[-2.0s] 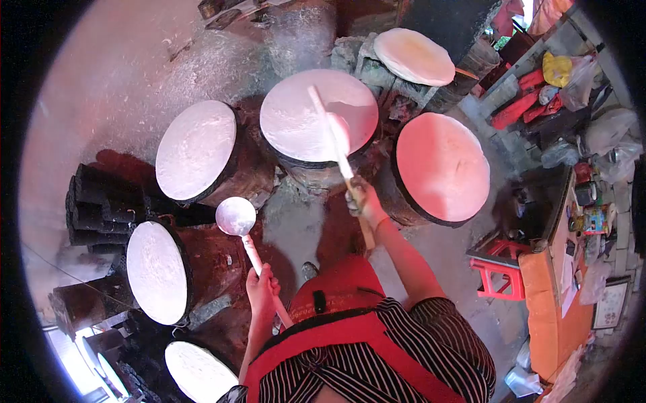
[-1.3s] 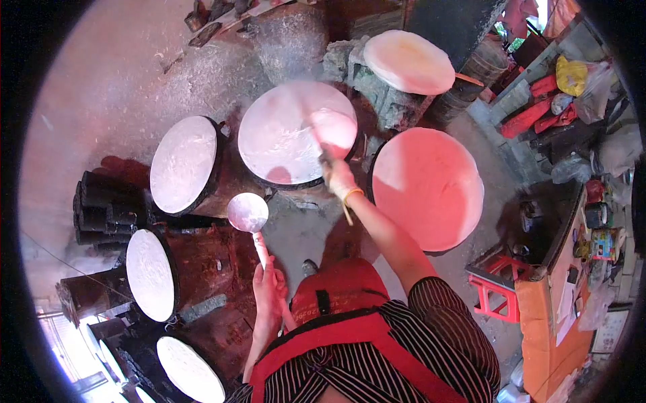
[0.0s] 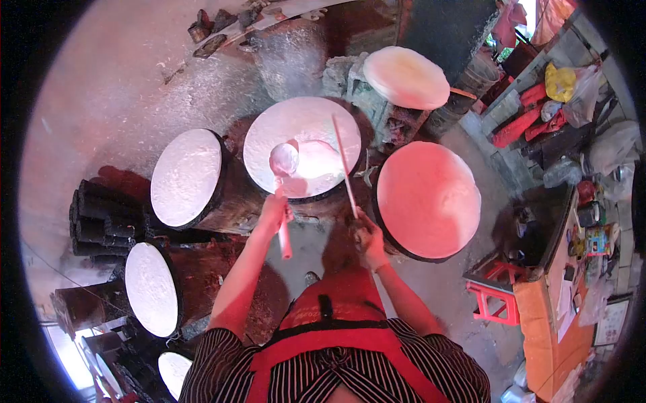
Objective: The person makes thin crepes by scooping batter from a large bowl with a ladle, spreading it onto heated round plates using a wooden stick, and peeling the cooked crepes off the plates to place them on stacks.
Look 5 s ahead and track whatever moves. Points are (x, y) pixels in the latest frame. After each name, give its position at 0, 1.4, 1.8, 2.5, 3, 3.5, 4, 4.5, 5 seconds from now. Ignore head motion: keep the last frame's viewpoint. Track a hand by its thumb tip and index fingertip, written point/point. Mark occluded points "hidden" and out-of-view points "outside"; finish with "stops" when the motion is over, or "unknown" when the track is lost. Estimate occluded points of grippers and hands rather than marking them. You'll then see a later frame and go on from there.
metal ladle with pale handle: (281, 191) (349, 289) (413, 283) (380, 225) (332, 160) (448, 206) (493, 209) (500, 189) (423, 329)
long flat wooden stick: (349, 189) (453, 129) (444, 138) (416, 25) (392, 91) (475, 155) (505, 228) (491, 212) (472, 206)
thin round crepe: (428, 199) (428, 199) (428, 200) (459, 64) (408, 76) stops
left hand: (287, 194)/(286, 197) (346, 295)/(352, 293) (409, 291)/(418, 283) (380, 232)/(386, 230) (336, 168)/(341, 167) (457, 216)/(449, 211) (497, 213)/(491, 206) (506, 192)/(498, 192) (432, 322)/(431, 329)
right hand: (354, 224)/(354, 213) (479, 167)/(481, 161) (471, 161)/(472, 159) (487, 56)/(488, 41) (420, 96)/(420, 86) (506, 186)/(503, 171) (513, 252)/(511, 238) (493, 217)/(490, 211) (471, 213)/(467, 207)

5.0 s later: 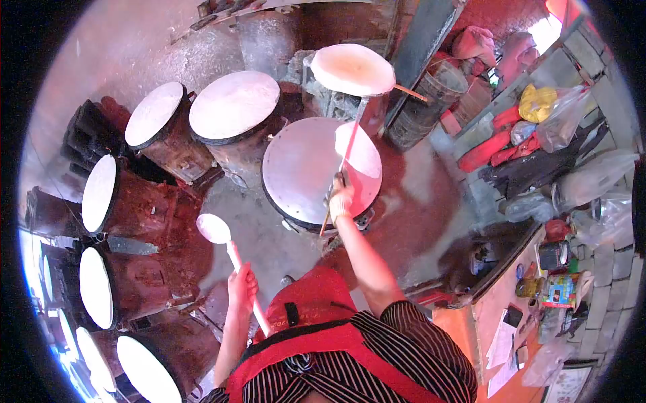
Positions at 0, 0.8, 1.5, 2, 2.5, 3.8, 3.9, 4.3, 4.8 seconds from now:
metal ladle with pale handle: (235, 262) (239, 284) (278, 300) (291, 308) (267, 281) (216, 329) (225, 327) (253, 316) (284, 303)
long flat wooden stick: (343, 166) (336, 181) (369, 155) (349, 153) (355, 204) (318, 234) (282, 229) (350, 222) (378, 190)
left hand: (248, 260)/(246, 269) (249, 280)/(250, 286) (288, 292)/(289, 298) (303, 305)/(305, 311) (278, 283)/(279, 285) (224, 328)/(227, 328) (232, 326)/(235, 326) (262, 314)/(264, 317) (297, 300)/(296, 302)
right hand: (338, 173)/(339, 168) (348, 190)/(344, 184) (380, 172)/(374, 169) (365, 166)/(359, 164) (379, 227)/(372, 219) (308, 241)/(309, 234) (288, 244)/(288, 242) (350, 236)/(345, 241) (378, 200)/(374, 199)

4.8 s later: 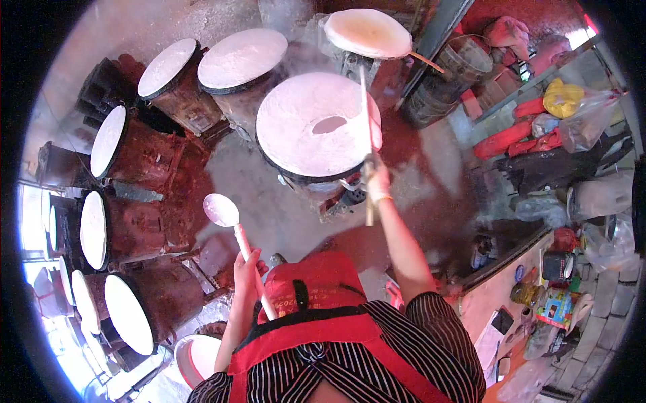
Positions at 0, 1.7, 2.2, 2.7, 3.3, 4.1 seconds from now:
metal ladle with pale handle: (243, 247) (293, 183) (232, 217) (179, 287) (124, 336) (89, 307)
long flat wooden stick: (367, 146) (312, 196) (306, 191) (211, 190) (100, 266) (52, 268)
left hand: (257, 246)/(256, 248) (294, 173)/(292, 174) (239, 212)/(238, 215) (177, 282)/(178, 285) (122, 331)/(124, 332) (89, 309)/(89, 305)
right hand: (366, 157)/(362, 155) (320, 212)/(319, 200) (332, 220)/(329, 200) (241, 217)/(237, 205) (105, 252)/(100, 249) (48, 251)/(48, 249)

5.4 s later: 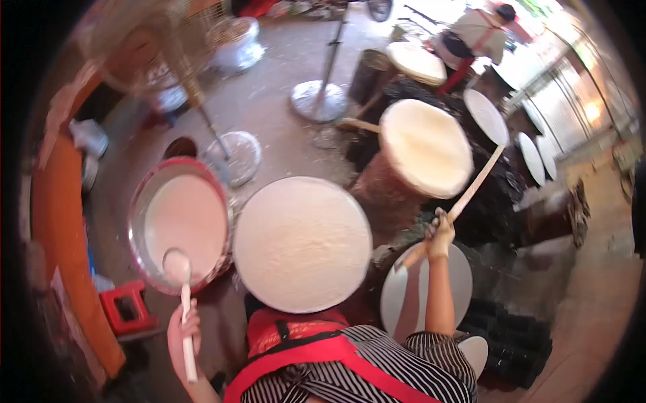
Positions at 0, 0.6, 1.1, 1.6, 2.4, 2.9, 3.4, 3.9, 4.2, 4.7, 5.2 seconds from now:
metal ladle with pale handle: (186, 304) (158, 239) (141, 241) (44, 247) (417, 396) (458, 353) (512, 356) (388, 368) (353, 364) (339, 355) (356, 370)
long flat wooden stick: (454, 212) (164, 225) (170, 256) (105, 233) (411, 387) (445, 379) (451, 353) (443, 347) (441, 332) (433, 335) (444, 332)
left hand: (179, 301)/(191, 297) (159, 241)/(160, 238) (137, 235)/(141, 238) (38, 240)/(48, 247) outside/(382, 397) (456, 357)/(458, 349) (516, 354)/(520, 354) (391, 377)/(382, 378) (356, 375)/(350, 376) (343, 370)/(338, 370) (362, 381)/(363, 379)
right hand: (442, 209)/(438, 210) (180, 248)/(175, 232) (205, 298)/(189, 274) (168, 294)/(145, 279) outside (431, 393)/(442, 382) (441, 360)/(450, 354) (437, 352)/(440, 346) (441, 341)/(440, 333) (428, 345)/(428, 337) (442, 346)/(444, 335)

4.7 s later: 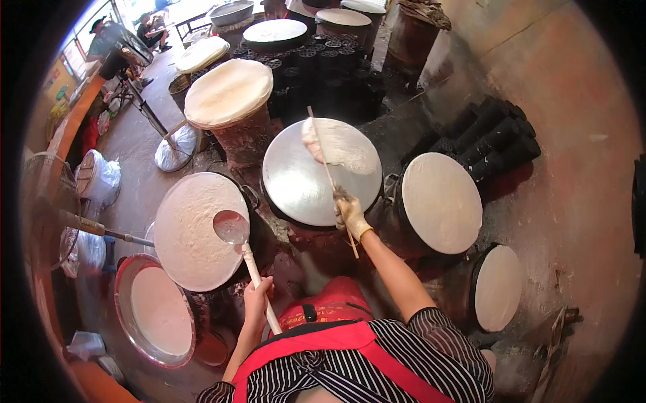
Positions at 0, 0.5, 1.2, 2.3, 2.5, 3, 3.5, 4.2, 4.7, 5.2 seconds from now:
metal ladle with pale handle: (249, 264) (286, 267) (301, 291) (231, 314) (211, 335) (220, 338) (253, 317) (308, 286) (306, 283) (301, 274)
long flat wooden stick: (333, 183) (344, 172) (348, 178) (313, 239) (258, 197) (316, 246) (349, 234) (374, 198) (373, 219) (365, 225)
left hand: (270, 274)/(268, 278) (307, 274)/(308, 271) (320, 291)/(318, 288) (248, 328)/(246, 319) (230, 346)/(224, 336) (238, 350)/(236, 339) (274, 329)/(268, 317) (330, 298)/(328, 297) (310, 289)/(313, 290) (306, 275)/(308, 277)
right hand: (337, 193)/(334, 189) (358, 184)/(350, 175) (375, 174)/(366, 173) (315, 266)/(317, 248) (260, 208)/(263, 200) (316, 255)/(315, 247) (355, 251)/(353, 237) (379, 206)/(372, 203) (373, 229)/(374, 218) (374, 241)/(372, 234)

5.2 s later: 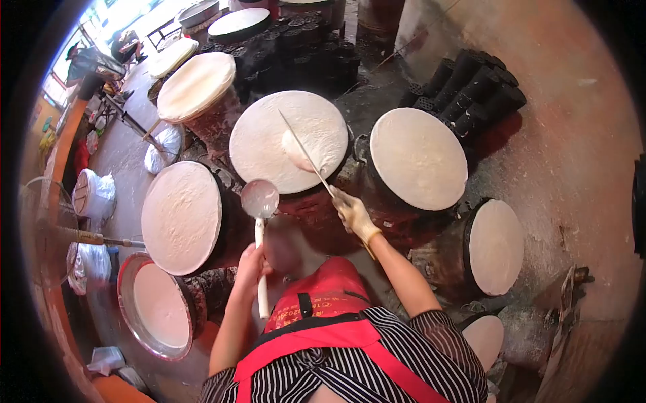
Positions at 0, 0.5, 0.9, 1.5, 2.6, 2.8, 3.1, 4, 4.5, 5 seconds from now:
metal ladle with pale handle: (259, 240) (276, 191) (252, 230) (210, 331) (136, 312) (131, 281) (123, 253) (150, 202) (125, 277) (163, 334)
long flat wooden stick: (326, 184) (308, 200) (304, 199) (210, 224) (151, 55) (196, 10) (229, 57) (192, 199) (182, 232) (165, 245)
thin round crepe: (181, 218) (181, 218) (181, 218) (181, 218) (143, 101) (167, 71) (192, 86) (181, 94) stops
left hand: (264, 239)/(267, 242) (278, 184)/(278, 186) (258, 226)/(256, 230) (210, 330)/(215, 326) (135, 309)/(138, 305) (130, 284)/(133, 278) (121, 256)/(126, 249) (150, 213)/(148, 208) (127, 277)/(129, 276) (164, 327)/(167, 333)
right hand: (337, 199)/(336, 193) (318, 212)/(315, 203) (325, 217)/(328, 206) (243, 237)/(241, 228) (128, 58)/(134, 56) (187, 35)/(190, 39) (217, 70)/(220, 73) (215, 237)/(209, 222) (184, 241)/(184, 230) (170, 248)/(169, 237)

